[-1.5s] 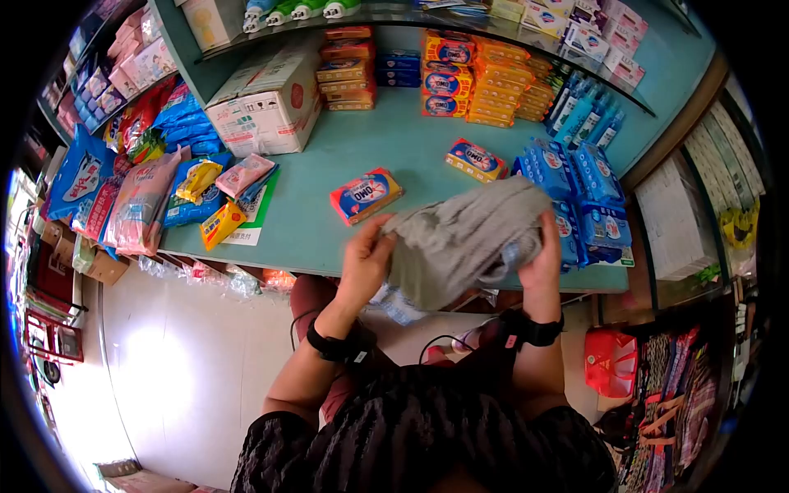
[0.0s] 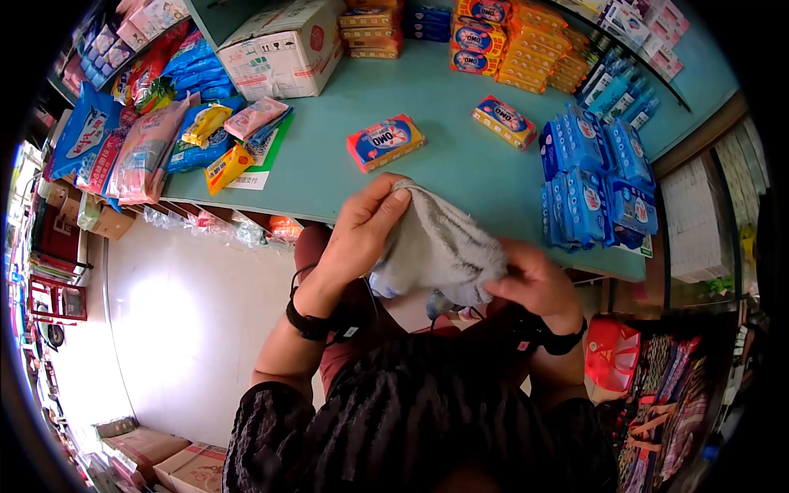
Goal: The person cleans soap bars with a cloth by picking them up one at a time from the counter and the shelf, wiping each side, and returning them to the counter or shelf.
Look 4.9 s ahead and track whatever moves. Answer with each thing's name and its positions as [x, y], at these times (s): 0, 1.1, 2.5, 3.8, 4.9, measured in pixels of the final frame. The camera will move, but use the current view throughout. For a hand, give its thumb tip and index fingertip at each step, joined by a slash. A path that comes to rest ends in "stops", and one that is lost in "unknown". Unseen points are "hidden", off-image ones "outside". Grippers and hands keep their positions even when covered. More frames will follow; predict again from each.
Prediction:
grey cloth: [438, 246] [476, 243] [486, 201] [519, 200] [508, 202]
wrapped OMO soap bar: [386, 142] [386, 142] hidden [486, 158] [459, 233]
left hand: [408, 195]/[416, 195] [410, 239]/[403, 196] [367, 49]/[377, 65] [464, 232]/[454, 170] [447, 269]/[449, 208]
right hand: [486, 284]/[469, 252] [553, 226]/[567, 203] [567, 222]/[548, 213] [495, 185]/[512, 153] [517, 196]/[481, 189]

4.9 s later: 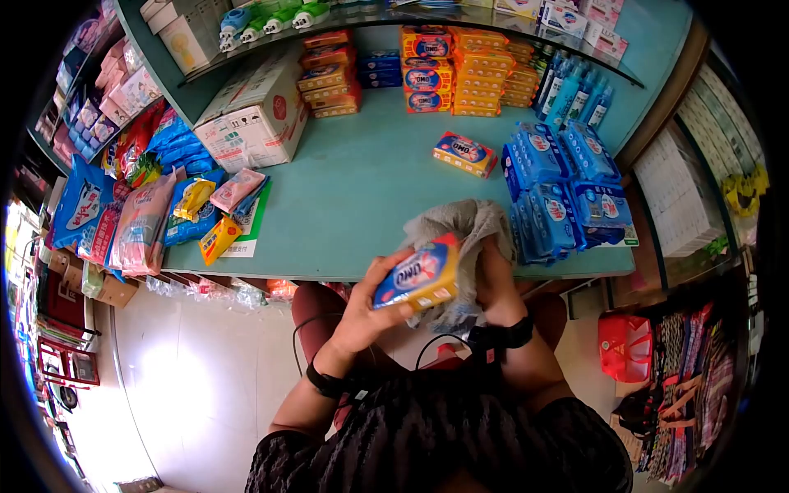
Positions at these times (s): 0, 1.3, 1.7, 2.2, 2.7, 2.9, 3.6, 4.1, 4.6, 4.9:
grey cloth: [471, 234] [477, 255] [481, 248] [430, 314] [468, 263] [470, 270] [480, 251] [475, 253] [469, 253] [456, 251]
wrapped OMO soap bar: [417, 276] [415, 248] [440, 249] [427, 272] [416, 246] [418, 255] [422, 252] [410, 254] [424, 217] [421, 180]
left hand: [415, 309]/[410, 253] [383, 264]/[419, 248] [431, 292]/[408, 232] [425, 286]/[409, 231] [413, 249]/[393, 240] [395, 242]/[390, 241] [377, 226]/[397, 236] [364, 223]/[385, 232] [396, 220]/[398, 207] [394, 180]/[383, 166]
right hand: [477, 228]/[444, 227] [487, 238]/[454, 228] [450, 244]/[431, 233] [446, 265]/[425, 252] [449, 240]/[447, 222] [465, 231]/[450, 217] [454, 240]/[437, 223] [458, 263]/[454, 247] [467, 243]/[466, 221] [462, 233]/[467, 211]

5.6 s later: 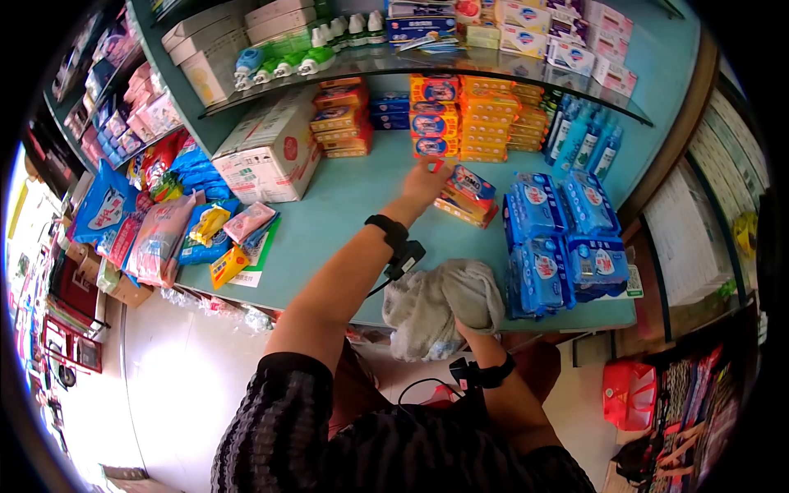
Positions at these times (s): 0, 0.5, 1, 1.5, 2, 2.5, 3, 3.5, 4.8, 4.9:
grey cloth: [441, 306] [442, 305] [440, 304] [441, 304] [469, 300] [447, 300] [413, 322] [460, 286] [439, 284] [438, 281]
wrapped OMO soap bar: [335, 118] [335, 118] [332, 120] [329, 126] [411, 285] [400, 284] [378, 274] [424, 321] [412, 335] [418, 332]
left hand: [451, 168]/[437, 162] [432, 166]/[415, 153] [355, 127]/[336, 104] [340, 119]/[327, 105] [400, 318]/[423, 302] [388, 299]/[399, 278] [361, 287]/[379, 264] [413, 342]/[416, 305] [390, 311]/[416, 302] [393, 308]/[411, 294]
right hand: [448, 299]/[455, 274] [451, 298]/[453, 277] [455, 302]/[461, 279] [455, 305]/[465, 280] [477, 272]/[449, 260] [420, 294]/[421, 282] [379, 318]/[383, 279] [446, 285]/[442, 264] [441, 295]/[417, 291] [449, 294]/[420, 288]

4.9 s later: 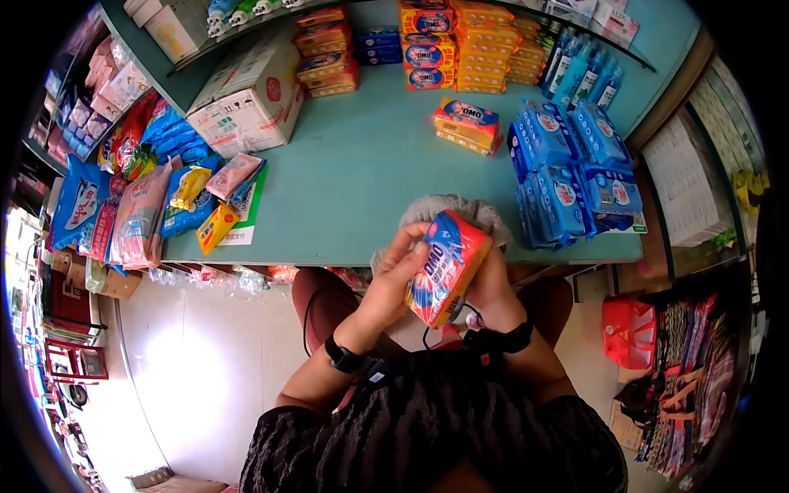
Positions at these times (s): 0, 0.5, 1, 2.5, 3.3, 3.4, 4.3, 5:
grey cloth: [462, 210] [465, 242] [462, 262] [458, 248] [453, 241] [454, 241] [451, 240] [457, 239]
wrapped OMO soap bar: [446, 267] [418, 242] [402, 224] [447, 195] [470, 110] stops
wrapped OMO soap bar: [323, 67] [323, 67] [323, 67] [323, 67] [323, 67] [323, 67] [322, 67] [358, 169]
left hand: [420, 242]/[436, 225] [418, 235]/[432, 210] [372, 206]/[419, 197] [414, 183]/[422, 178] [456, 92]/[436, 99] [450, 89]/[430, 93] [324, 64]/[324, 72] [342, 163]/[365, 156]
right hand: [476, 223]/[442, 218] [432, 253]/[425, 224] [409, 265]/[427, 216] [490, 199]/[485, 189] [476, 207]/[471, 200] [478, 208]/[473, 200] [475, 204]/[469, 202] [476, 222]/[473, 206]

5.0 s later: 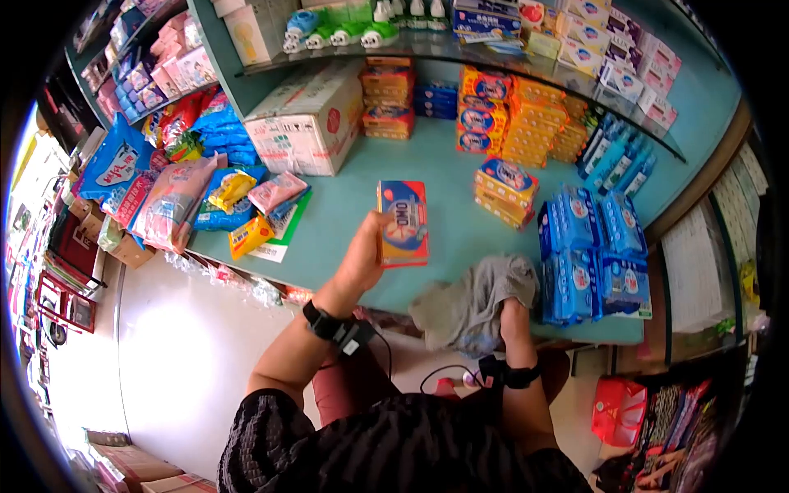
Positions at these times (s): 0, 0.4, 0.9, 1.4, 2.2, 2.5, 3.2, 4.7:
grey cloth: [475, 302] [453, 306] [488, 301] [491, 311] [486, 315] [507, 288] [499, 309] [480, 309]
wrapped OMO soap bar: [403, 223] [432, 253] [446, 315] [437, 321] [444, 310] [456, 324] [474, 305] [436, 283]
left hand: [390, 215]/[411, 212] [409, 265]/[445, 262] [449, 344]/[453, 296] [448, 345]/[459, 303] [431, 293]/[448, 274] [441, 303]/[460, 286] [481, 341]/[457, 273] [417, 266]/[433, 259]
right hand: [496, 290]/[495, 275] [423, 325]/[427, 292] [482, 286]/[476, 267] [461, 323]/[467, 301] [450, 333]/[471, 289] [499, 284]/[492, 265] [477, 301]/[472, 272] [491, 288]/[495, 266]

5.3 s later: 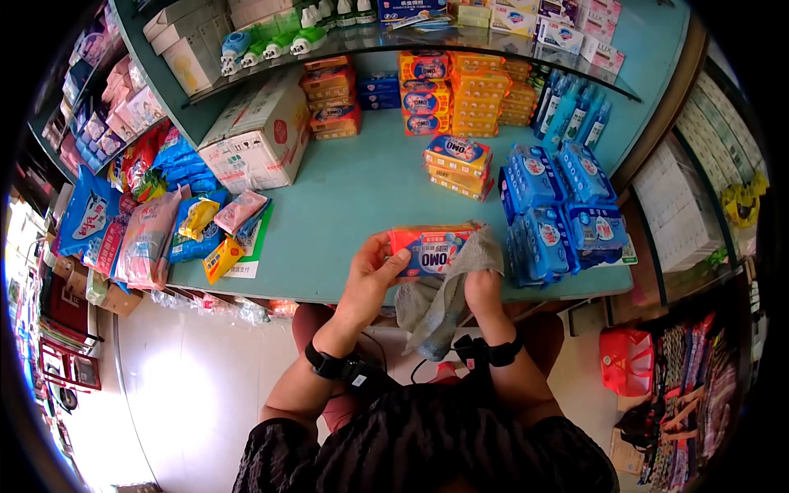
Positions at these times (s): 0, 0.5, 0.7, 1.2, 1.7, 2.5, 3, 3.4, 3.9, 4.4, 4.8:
grey cloth: [446, 290] [454, 280] [453, 281] [451, 284] [453, 280] [451, 281] [452, 281] [443, 278] [470, 284] [468, 290] [472, 290]
wrapped OMO soap bar: [432, 251] [452, 142] [464, 137] [458, 140] stops
wrapped OMO soap bar: [334, 118] [334, 118] [334, 118] [334, 118] [334, 117] [336, 119] [359, 227] [408, 251] [433, 301] [438, 317] [432, 304]
left hand: [405, 247]/[407, 232] [425, 126]/[429, 129] [444, 114]/[440, 121] [406, 131]/[398, 129] [331, 122]/[305, 122] [328, 120]/[311, 114] [326, 200]/[351, 193] [385, 271]/[424, 248] [424, 291]/[432, 274] [445, 319]/[438, 302] [412, 283]/[430, 274]
right hand: [464, 253]/[463, 236] [465, 254]/[464, 240] [465, 256]/[463, 241] [469, 255]/[465, 241] [468, 259]/[464, 250] [469, 248]/[464, 240] [463, 268]/[464, 245] [402, 291]/[408, 254] [450, 271]/[445, 255] [442, 307]/[444, 272] [450, 285]/[447, 265]

